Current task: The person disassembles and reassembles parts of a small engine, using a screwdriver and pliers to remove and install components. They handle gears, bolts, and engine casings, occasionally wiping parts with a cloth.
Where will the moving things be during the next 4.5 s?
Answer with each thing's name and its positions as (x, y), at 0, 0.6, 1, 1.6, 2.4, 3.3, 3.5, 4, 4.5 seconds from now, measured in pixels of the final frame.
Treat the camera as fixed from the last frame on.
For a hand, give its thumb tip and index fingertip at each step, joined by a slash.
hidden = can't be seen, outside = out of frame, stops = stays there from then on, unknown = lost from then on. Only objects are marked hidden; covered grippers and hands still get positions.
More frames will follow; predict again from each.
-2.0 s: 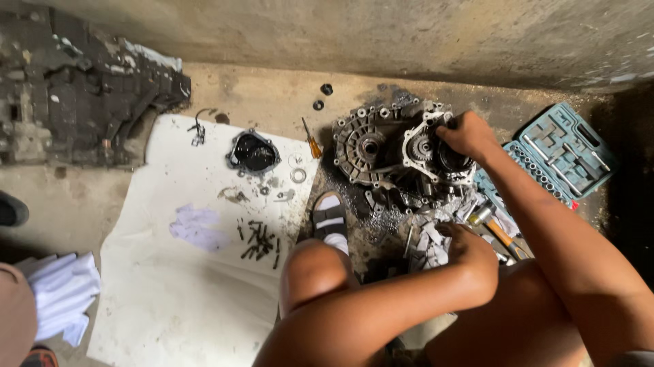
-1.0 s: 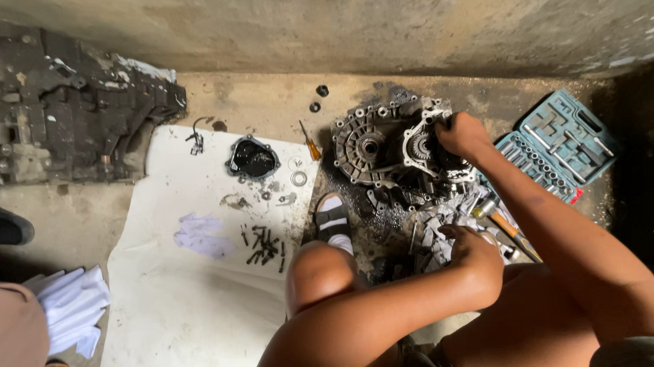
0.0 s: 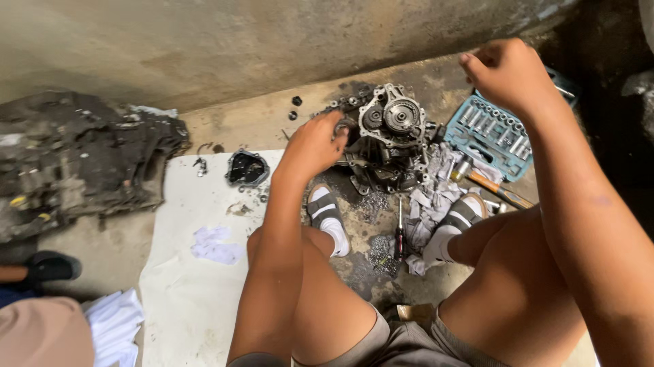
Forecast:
left hand: (345, 133)/(341, 117) (418, 203)/(397, 180) (397, 206)/(377, 192) (369, 124)/(368, 120) (378, 123)/(372, 131) (372, 128)/(371, 132) (373, 124)/(367, 131) (378, 121)/(373, 132) (374, 123)/(369, 125)
right hand: (466, 67)/(475, 73) (491, 102)/(495, 106) (486, 121)/(495, 120) (432, 119)/(437, 120) (377, 115)/(384, 123) (375, 130)/(390, 133) (363, 154)/(392, 121) (362, 155)/(387, 124) (400, 144)/(426, 131)

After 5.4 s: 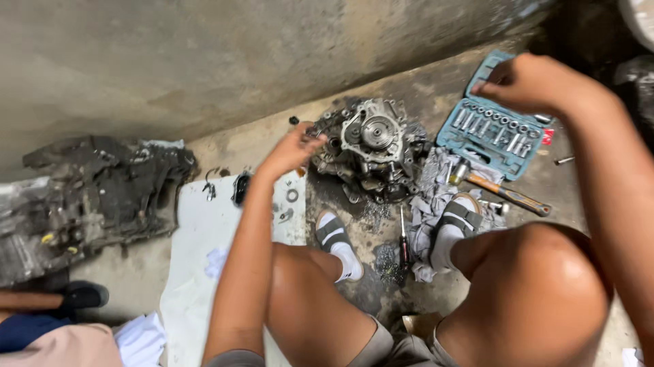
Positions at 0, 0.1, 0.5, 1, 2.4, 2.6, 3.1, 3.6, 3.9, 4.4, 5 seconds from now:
grey metal gearbox casing with exposed gears: (368, 149) (368, 149) (368, 149) (355, 160) (368, 139) (368, 141) (377, 159) (375, 152) (366, 138) (351, 128) (347, 119)
left hand: (321, 141)/(312, 129) (289, 139)/(290, 139) (300, 148)/(309, 169) (307, 164)/(307, 169) (356, 167)/(330, 146) (352, 163)/(329, 147) (371, 192)/(337, 172) (369, 164)/(339, 145) (345, 116)/(321, 107) (326, 78)/(306, 80) (316, 65)/(298, 68)
right hand: (477, 95)/(493, 93) (484, 76)/(500, 70) (416, 122)/(417, 125) (401, 132)/(405, 145) (377, 124)/(376, 140) (377, 124)/(378, 139) (400, 152)/(406, 160) (400, 151)/(400, 167) (391, 129)/(385, 148) (382, 99)/(379, 119) (385, 93)/(382, 124)

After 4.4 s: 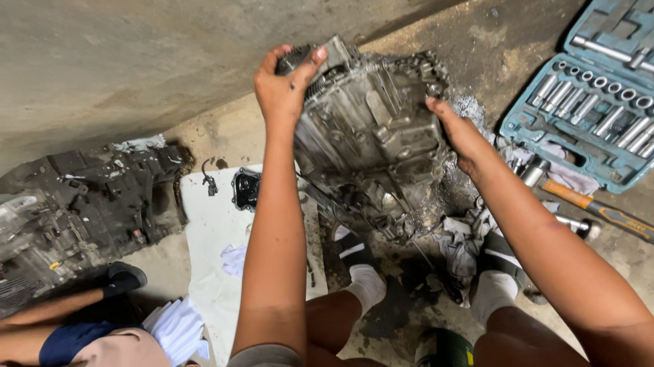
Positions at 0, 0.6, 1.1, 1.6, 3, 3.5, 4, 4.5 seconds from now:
grey metal gearbox casing with exposed gears: (370, 138) (364, 128) (364, 119) (363, 121) (368, 118) (363, 116) stops
left hand: (322, 57)/(291, 54) (302, 33)/(272, 42) (292, 26)/(269, 37) (295, 33)/(271, 44) (350, 52)/(304, 61) (342, 55)/(305, 46) (335, 40)/(299, 39) (339, 44)/(303, 42)
right hand: (424, 92)/(417, 108) (431, 84)/(422, 117) (427, 104)/(429, 128) (412, 135)/(441, 102) (382, 171)/(417, 116) (377, 168)/(413, 114) (369, 160)/(403, 106) (381, 171)/(415, 104)

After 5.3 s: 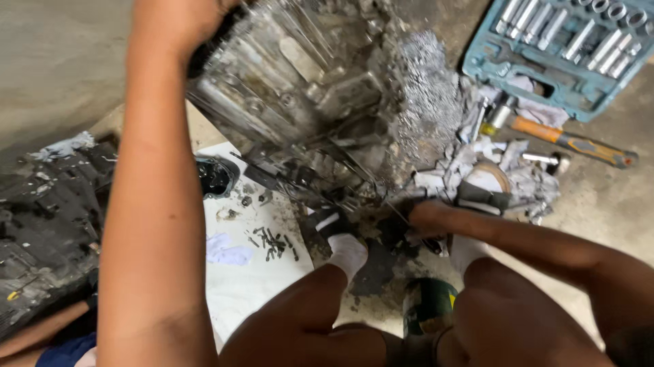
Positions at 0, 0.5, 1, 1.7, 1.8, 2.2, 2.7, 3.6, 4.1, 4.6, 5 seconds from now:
long screwdriver with red and black handle: (419, 230) (407, 224) (416, 185) (337, 130) (336, 127) (340, 125) (360, 126) (381, 126) (399, 125) (358, 135) (343, 121)
right hand: (405, 238)/(413, 228) (398, 238)/(407, 225) (418, 206)/(405, 179) (380, 177)/(341, 127) (379, 176)/(338, 124) (353, 150)/(333, 132) (342, 126)/(325, 114) (394, 159)/(379, 126) (428, 174)/(411, 124) (385, 169)/(368, 129) (361, 152)/(347, 126)

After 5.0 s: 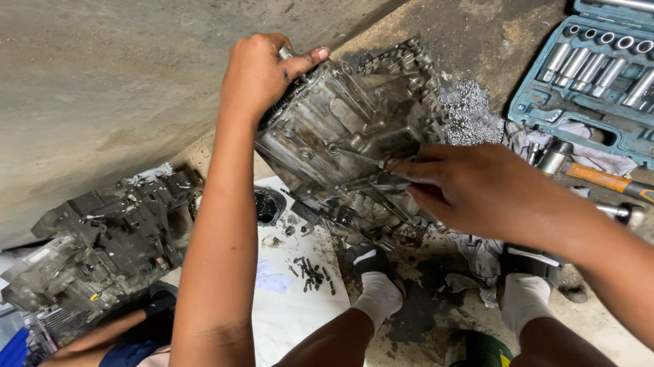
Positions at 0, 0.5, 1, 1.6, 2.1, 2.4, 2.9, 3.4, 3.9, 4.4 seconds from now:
grey metal gearbox casing with exposed gears: (349, 138) (364, 146) (383, 165) (409, 183) stops
long screwdriver with red and black handle: (388, 166) (408, 185) (453, 215) (487, 269) (484, 268) (480, 262) (491, 263) (578, 201) (412, 209) (415, 220)
left hand: (324, 57)/(284, 60) (347, 81)/(301, 88) (396, 133)/(346, 136) (443, 221)/(399, 206) (432, 225)/(407, 210) (318, 210)/(303, 172) (361, 205)/(339, 168) (364, 214)/(366, 210) (357, 215)/(358, 212) (367, 216)/(363, 211)
right hand: (405, 196)/(392, 170) (438, 201)/(422, 186) (487, 233)/(469, 211) (500, 279)/(482, 255) (482, 278)/(471, 255) (483, 276)/(474, 254) (493, 276)/(488, 254) (591, 239)/(597, 216) (419, 239)/(428, 217) (424, 236)/(424, 214)

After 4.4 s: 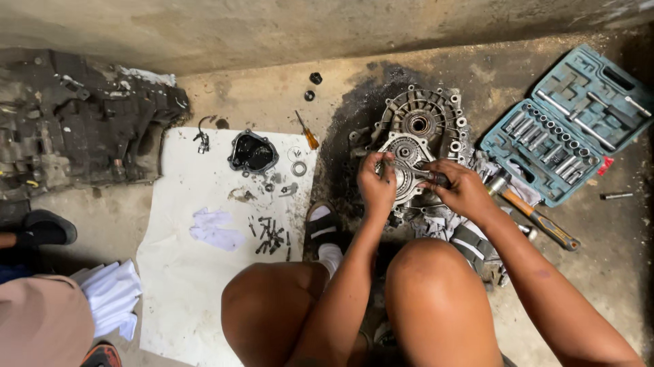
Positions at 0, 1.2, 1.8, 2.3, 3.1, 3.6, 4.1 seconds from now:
long screwdriver with red and black handle: (423, 174) (442, 157) (466, 164) (384, 135) (516, 222) (514, 233) (513, 244)
left hand: (390, 161)/(388, 156) (368, 148)/(362, 137) (349, 136)/(340, 132) (348, 129)/(338, 130) (379, 189)/(368, 168) (412, 183)/(419, 161) (417, 174)/(416, 167)
right hand: (426, 187)/(430, 171) (425, 136)/(430, 162) (426, 154)/(433, 180) (369, 131)/(370, 137) (498, 216)/(509, 220) (575, 268)/(567, 262) outside

